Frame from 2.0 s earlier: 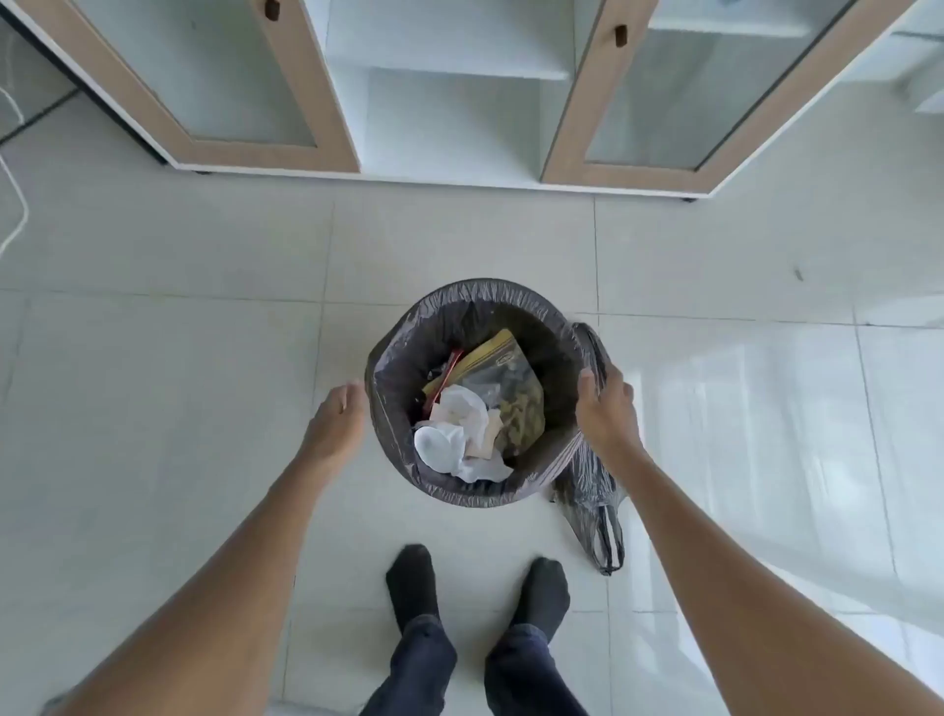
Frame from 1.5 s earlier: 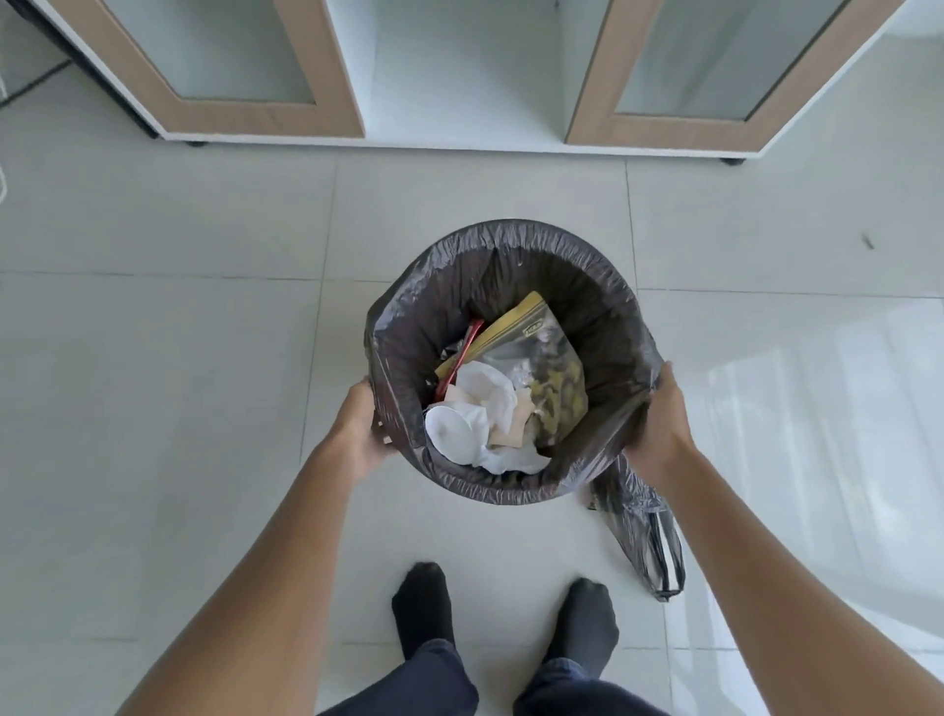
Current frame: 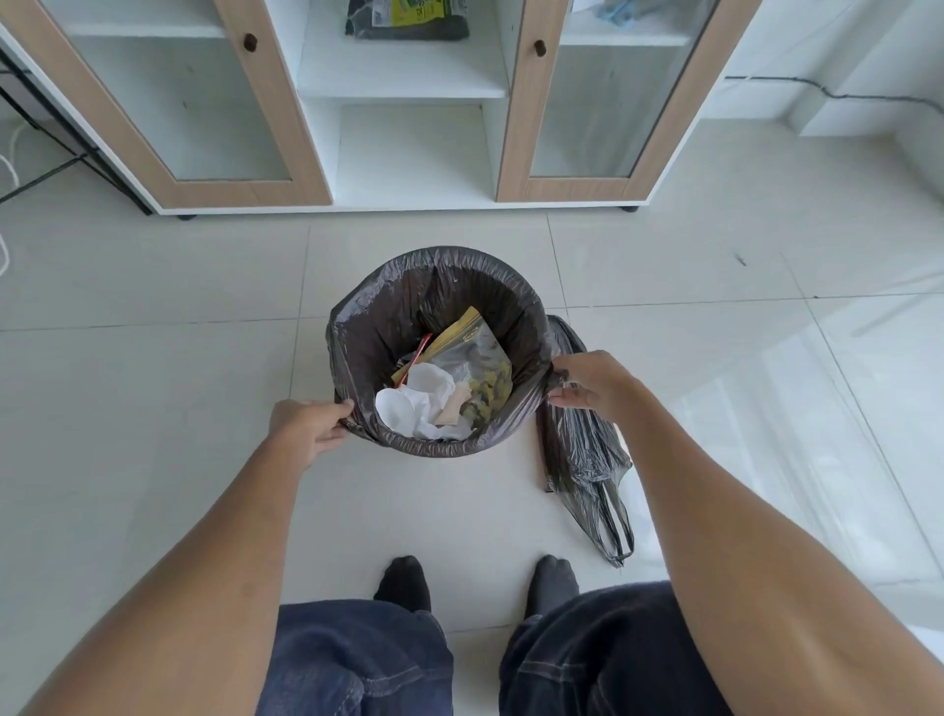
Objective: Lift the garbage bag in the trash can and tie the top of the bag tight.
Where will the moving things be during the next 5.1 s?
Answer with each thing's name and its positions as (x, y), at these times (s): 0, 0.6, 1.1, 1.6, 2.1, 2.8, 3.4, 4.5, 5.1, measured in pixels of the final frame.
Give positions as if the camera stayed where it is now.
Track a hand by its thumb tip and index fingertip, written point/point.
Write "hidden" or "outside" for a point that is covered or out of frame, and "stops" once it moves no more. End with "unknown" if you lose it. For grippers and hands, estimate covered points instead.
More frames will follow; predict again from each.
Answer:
left hand: (357, 410)/(342, 414) (379, 393)/(362, 408) (385, 402)/(360, 401) (374, 415)/(358, 399) (395, 408)/(377, 399) (373, 416)/(365, 412) (348, 406)/(345, 403) (335, 388)/(332, 400) (340, 380)/(327, 392)
right hand: (549, 366)/(553, 375) (547, 380)/(552, 386) (550, 377)/(543, 386) (545, 382)/(537, 398) (519, 378)/(532, 415) (519, 375)/(528, 411) (525, 380)/(527, 406) (518, 380)/(519, 401) (511, 383)/(518, 405)

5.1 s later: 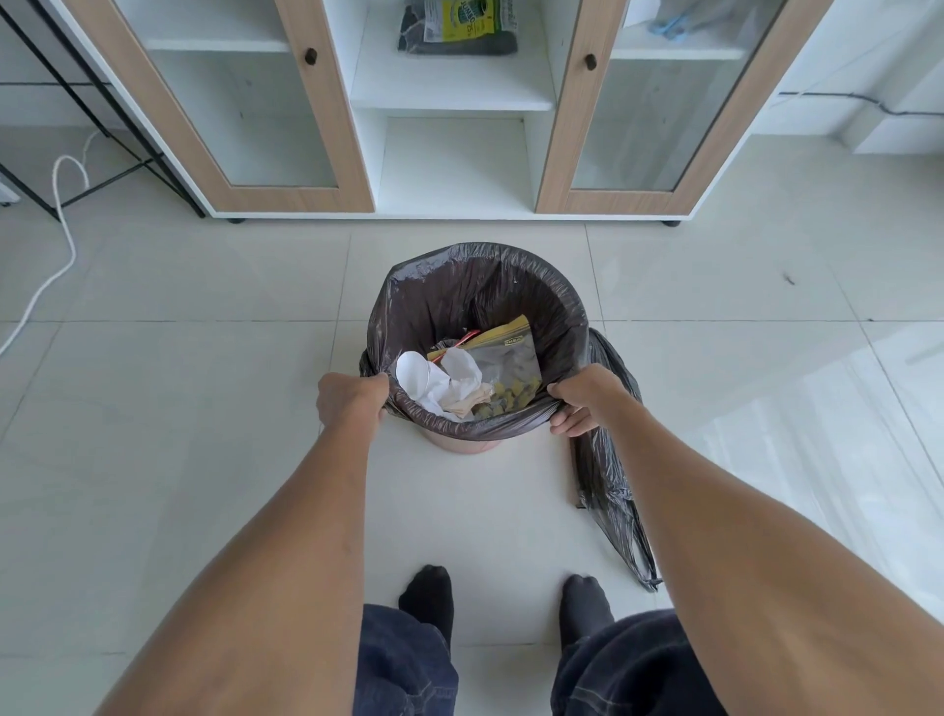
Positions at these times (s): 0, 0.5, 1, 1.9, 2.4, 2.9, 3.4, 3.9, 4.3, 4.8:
left hand: (382, 380)/(370, 391) (381, 378)/(370, 387) (386, 370)/(381, 371) (419, 406)/(398, 367) (420, 406)/(409, 380) (409, 355)/(403, 364) (379, 339)/(381, 349) (360, 315)/(366, 337) (360, 305)/(362, 310) (358, 254)/(363, 257)
right hand: (550, 392)/(557, 415) (548, 402)/(555, 425) (546, 402)/(554, 416) (543, 398)/(552, 431) (540, 407)/(554, 428) (551, 408)/(567, 418) (566, 371)/(575, 390) (588, 375)/(586, 377) (598, 314)/(599, 312) (596, 272)/(595, 277)

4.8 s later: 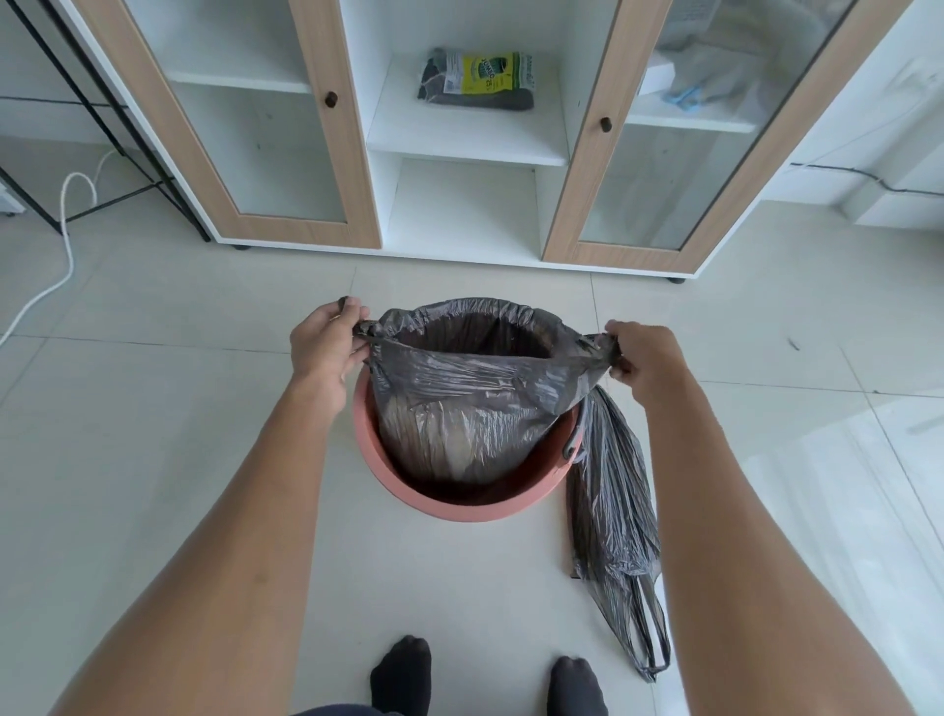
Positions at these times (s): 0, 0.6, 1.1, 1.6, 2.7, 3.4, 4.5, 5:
filled dark gray garbage bag: (475, 388) (463, 379) (470, 393) (478, 408) (485, 376) (485, 382) (508, 392) (473, 414)
left hand: (360, 301)/(364, 305) (351, 279)/(362, 284) (363, 271)/(370, 287) (314, 335)/(328, 363) (336, 233)/(354, 241) (363, 259)/(349, 218) (419, 344)/(437, 311) (432, 261)/(405, 306)
right hand: (605, 335)/(605, 341) (607, 274)/(598, 269) (613, 283)/(597, 298) (698, 307)/(674, 318) (685, 248)/(678, 254) (638, 248)/(666, 144) (631, 260)/(677, 170) (610, 244)/(589, 249)

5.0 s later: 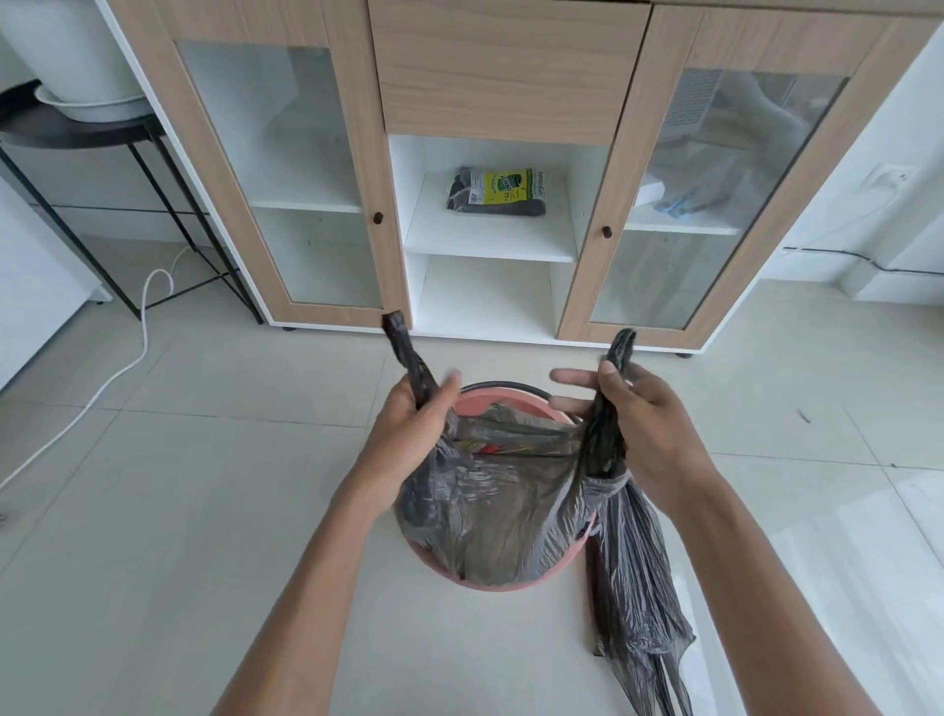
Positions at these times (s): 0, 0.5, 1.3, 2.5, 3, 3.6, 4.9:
filled dark gray garbage bag: (499, 495) (502, 491) (508, 485) (502, 529) (503, 537) (496, 529) (498, 513)
left hand: (467, 373)/(445, 407) (465, 459)/(455, 458) (446, 362)/(448, 372) (511, 412)/(500, 443) (513, 411)/(516, 450) (528, 460)/(524, 438) (439, 382)/(454, 399)
right hand: (604, 360)/(590, 358) (594, 383)/(569, 375) (581, 377)/(560, 360) (550, 415)/(526, 421) (539, 393)/(537, 424) (546, 425)/(522, 417) (582, 424)/(560, 405)

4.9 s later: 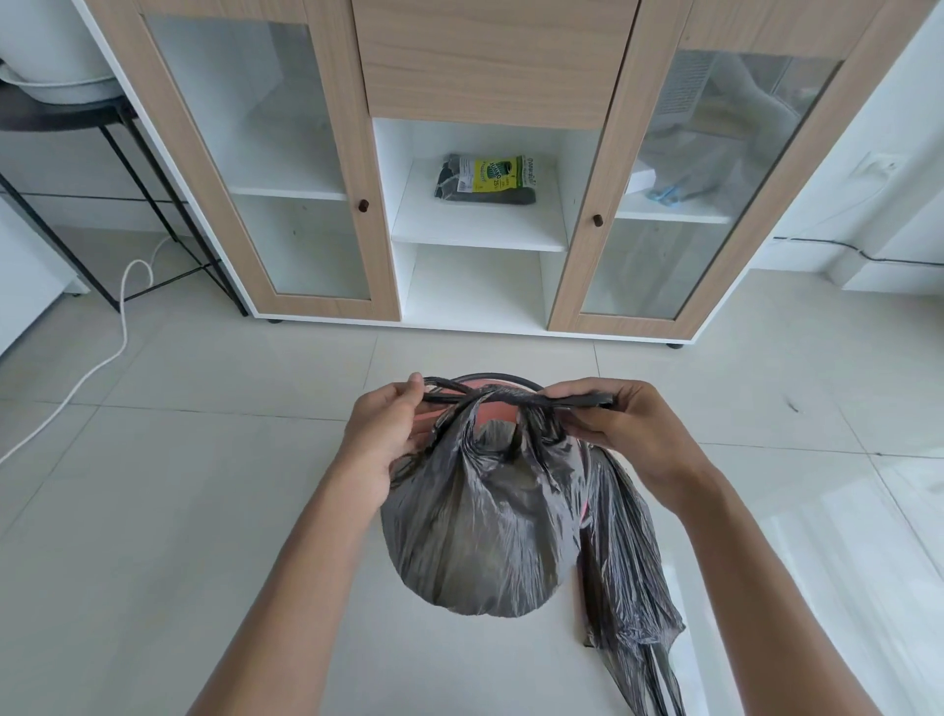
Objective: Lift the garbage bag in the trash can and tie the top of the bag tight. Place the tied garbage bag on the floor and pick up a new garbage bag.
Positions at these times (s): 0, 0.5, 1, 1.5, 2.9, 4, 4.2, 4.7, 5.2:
filled dark gray garbage bag: (484, 509) (497, 400) (398, 440) (243, 447) (308, 521) stops
empty dark gray garbage bag: (630, 579) (630, 579) (630, 579) (630, 579) (630, 579) (651, 563) (699, 577) (928, 704) (777, 633)
left hand: (425, 374)/(440, 391) (355, 388)/(359, 407) (172, 344)/(183, 367) (82, 403)/(106, 423) (584, 453)/(586, 466) (599, 590)/(599, 591) (630, 560)/(637, 555) (769, 611)/(747, 569) (601, 495)/(614, 521)
right hand: (572, 415)/(549, 396) (633, 430)/(608, 409) (512, 384)/(491, 353) (324, 400)/(296, 402) (754, 501)/(765, 484) (708, 613)/(698, 619) (755, 565)/(748, 573) (873, 487)/(855, 495) (840, 649)/(909, 595)

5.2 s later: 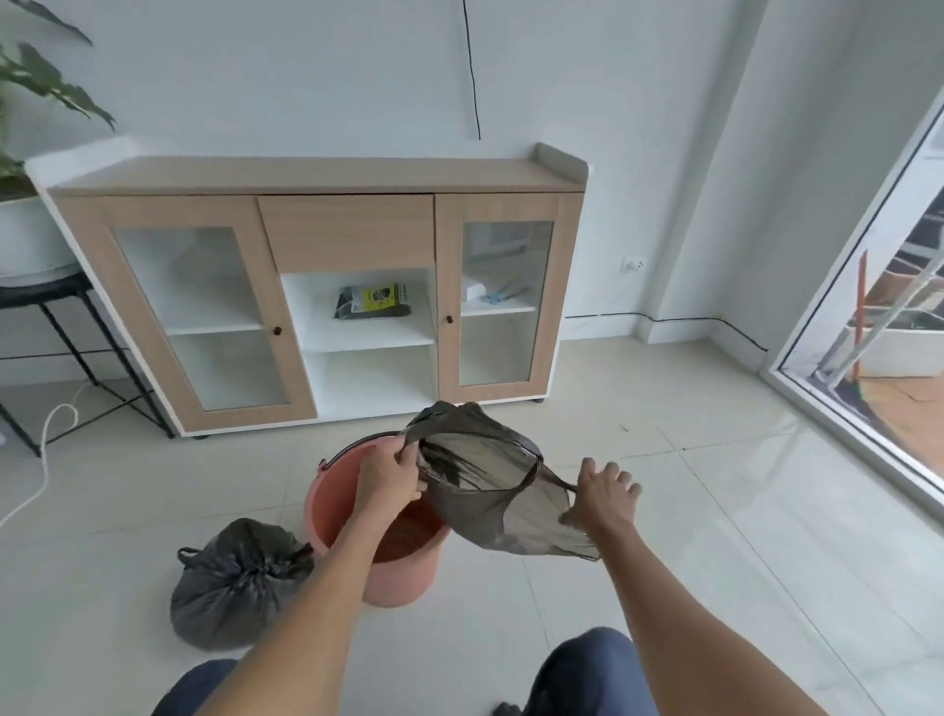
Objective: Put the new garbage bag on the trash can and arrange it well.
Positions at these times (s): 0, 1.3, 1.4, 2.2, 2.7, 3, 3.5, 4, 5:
empty dark gray garbage bag: (494, 484) (381, 490) (375, 495) (355, 468) (358, 473) (354, 468) (362, 473) (367, 483) (382, 476)
left hand: (411, 443)/(422, 457) (275, 466)/(258, 452) (272, 464)/(271, 464) (267, 421)/(273, 441) (292, 447)/(295, 455) (292, 439)/(286, 438) (281, 433)/(276, 435) (341, 475)/(353, 465) (333, 443)/(333, 456)
right hand: (561, 512)/(590, 477) (496, 407)/(493, 415) (492, 412)/(488, 421) (448, 409)/(443, 422) (457, 426)/(452, 431) (422, 425)/(416, 416) (415, 478)/(415, 482) (399, 461)/(397, 441) (431, 428)/(430, 446)

